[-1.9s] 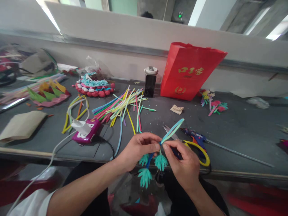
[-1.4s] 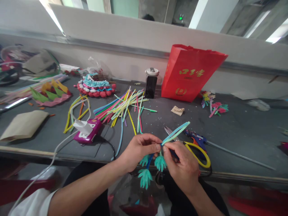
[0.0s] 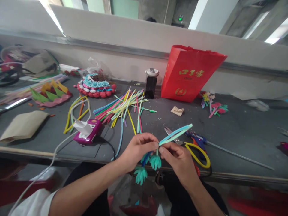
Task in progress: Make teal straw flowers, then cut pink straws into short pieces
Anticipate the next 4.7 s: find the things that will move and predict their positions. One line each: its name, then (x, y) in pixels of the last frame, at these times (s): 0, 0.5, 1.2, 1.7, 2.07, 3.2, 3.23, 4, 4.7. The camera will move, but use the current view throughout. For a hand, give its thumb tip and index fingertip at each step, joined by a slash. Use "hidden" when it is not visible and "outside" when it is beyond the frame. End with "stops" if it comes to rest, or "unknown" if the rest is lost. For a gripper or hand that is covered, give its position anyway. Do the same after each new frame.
bunch of teal straw flowers with colored stems: (158, 146) (158, 145) (160, 144) (159, 147) (159, 148) (160, 144) (160, 143) (159, 145) (151, 158)
dark blue pipe cleaner: hidden hidden (173, 175) (173, 176) (172, 176) (171, 170) (171, 170) (186, 188) (180, 191)
left hand: (160, 144)/(158, 146) (162, 144)/(158, 147) (163, 144)/(159, 147) (162, 147)/(158, 150) (161, 148)/(157, 151) (157, 146)/(160, 149) (157, 146)/(160, 148) (161, 148)/(158, 150) (154, 159)/(151, 159)
right hand: (160, 148)/(158, 153) (161, 149)/(160, 148) (161, 147)/(162, 148) (161, 150)/(161, 152) (160, 151)/(160, 151) (160, 145)/(161, 147) (160, 145)/(161, 147) (161, 148)/(162, 150) (172, 147)/(169, 150)

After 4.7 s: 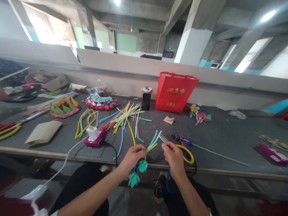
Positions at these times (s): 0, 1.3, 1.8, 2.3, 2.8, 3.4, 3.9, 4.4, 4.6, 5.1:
bunch of teal straw flowers with colored stems: (146, 153) outside outside (113, 210) outside outside outside outside outside outside
dark blue pipe cleaner: (168, 178) outside outside outside outside hidden hidden outside outside (197, 203)
left hand: (148, 153)/(146, 155) outside outside (123, 213)/(122, 214) outside/(125, 213) outside/(131, 214) outside outside outside outside
right hand: (162, 144)/(160, 148) outside outside outside outside outside/(211, 215) outside outside outside outside

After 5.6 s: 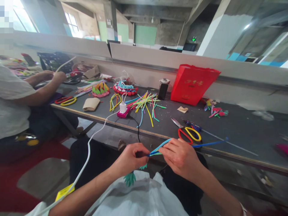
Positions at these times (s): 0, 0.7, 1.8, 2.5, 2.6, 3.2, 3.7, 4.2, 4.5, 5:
bunch of teal straw flowers with colored stems: (148, 155) (148, 156) (149, 156) (149, 158) (149, 157) (149, 145) (155, 99) (157, 96) (155, 98) (160, 96)
dark blue pipe cleaner: (197, 146) (196, 146) (189, 140) (184, 141) (183, 141) (182, 134) (170, 105) (160, 95) (158, 96) (162, 95)
left hand: (148, 159)/(151, 158) (147, 159)/(150, 159) (149, 159)/(150, 159) (145, 161)/(150, 160) (145, 160)/(150, 159) (150, 146)/(151, 146) (157, 99)/(155, 99) (158, 96)/(157, 97) (157, 99)/(155, 100) (162, 97)/(160, 97)
right hand: (163, 153)/(160, 154) (163, 154)/(158, 156) (158, 154)/(161, 157) (156, 156)/(156, 159) (155, 155)/(155, 159) (154, 144)/(154, 148) (166, 102)/(163, 103) (161, 96)/(159, 97) (158, 97)/(157, 98) (163, 96)/(161, 97)

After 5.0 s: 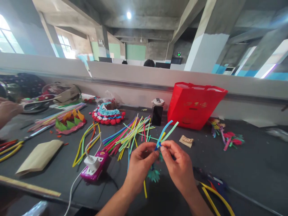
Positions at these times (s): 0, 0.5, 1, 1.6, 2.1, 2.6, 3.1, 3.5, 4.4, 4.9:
bunch of teal straw flowers with colored stems: (157, 148) (156, 149) (153, 152) (153, 154) (148, 150) (148, 152) (148, 155) (149, 155) (147, 156) (144, 157)
dark blue pipe cleaner: (161, 145) (170, 157) hidden hidden hidden hidden hidden hidden (157, 158) (183, 162)
left hand: (161, 152)/(158, 147) (157, 154)/(157, 150) (155, 156)/(155, 145) (155, 158)/(154, 153) (150, 152)/(149, 149) (151, 154)/(150, 153) (149, 156)/(149, 159) (150, 157)/(150, 156) (148, 155)/(147, 160) (146, 156)/(145, 161)
right hand: (163, 148)/(159, 149) (160, 149)/(158, 151) (156, 153)/(156, 160) (154, 154)/(153, 159) (154, 150)/(152, 157) (152, 154)/(150, 157) (152, 156)/(156, 165) (152, 155)/(152, 161) (150, 159)/(148, 160) (150, 157)/(149, 159)

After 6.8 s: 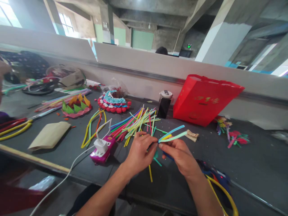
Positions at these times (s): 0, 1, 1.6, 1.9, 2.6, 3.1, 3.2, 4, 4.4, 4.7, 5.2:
bunch of teal straw flowers with colored stems: (158, 142) (156, 145) (155, 148) (156, 150) (159, 140) (157, 140) (157, 140) (156, 145) (154, 148) (155, 155) (159, 144)
dark blue pipe cleaner: (167, 155) hidden hidden hidden (194, 158) (195, 160) (194, 161) (194, 159) (194, 159) (194, 158) hidden
left hand: (156, 144)/(159, 145) (157, 145)/(155, 149) (156, 147)/(154, 151) (155, 151)/(154, 153) (154, 149)/(160, 141) (158, 145)/(157, 145) (157, 146)/(157, 145) (156, 146)/(155, 149) (152, 149)/(154, 153) (152, 155)/(154, 159) (152, 141)/(151, 147)
right hand: (158, 145)/(157, 144) (158, 147)/(158, 147) (157, 147)/(158, 148) (157, 150)/(156, 149) (161, 138)/(161, 142) (159, 140)/(158, 142) (158, 141)/(158, 142) (156, 147)/(154, 146) (155, 151)/(153, 149) (155, 157)/(156, 155) (160, 145)/(163, 150)

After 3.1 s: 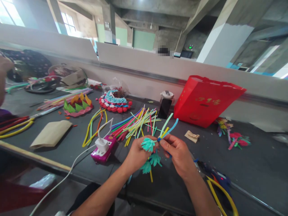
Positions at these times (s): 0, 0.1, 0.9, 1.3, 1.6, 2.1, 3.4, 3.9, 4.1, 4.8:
bunch of teal straw flowers with colored stems: (158, 140) (158, 140) (157, 145) (155, 149) (156, 155) (160, 144) (154, 153) (160, 142) (158, 143) (154, 153)
left hand: (159, 145)/(158, 145) (158, 146)/(158, 145) (157, 146)/(156, 149) (153, 150)/(155, 153) (153, 155)/(155, 159) (154, 141)/(152, 147) (154, 154)/(154, 157) (159, 150)/(162, 144) (159, 148)/(159, 149) (154, 152)/(154, 159)
right hand: (160, 140)/(159, 142) (159, 142)/(159, 142) (157, 147)/(155, 146) (156, 151)/(155, 149) (156, 157)/(157, 155) (161, 145)/(164, 150) (156, 153)/(156, 154) (161, 141)/(162, 146) (160, 142)/(160, 145) (156, 153)/(156, 156)

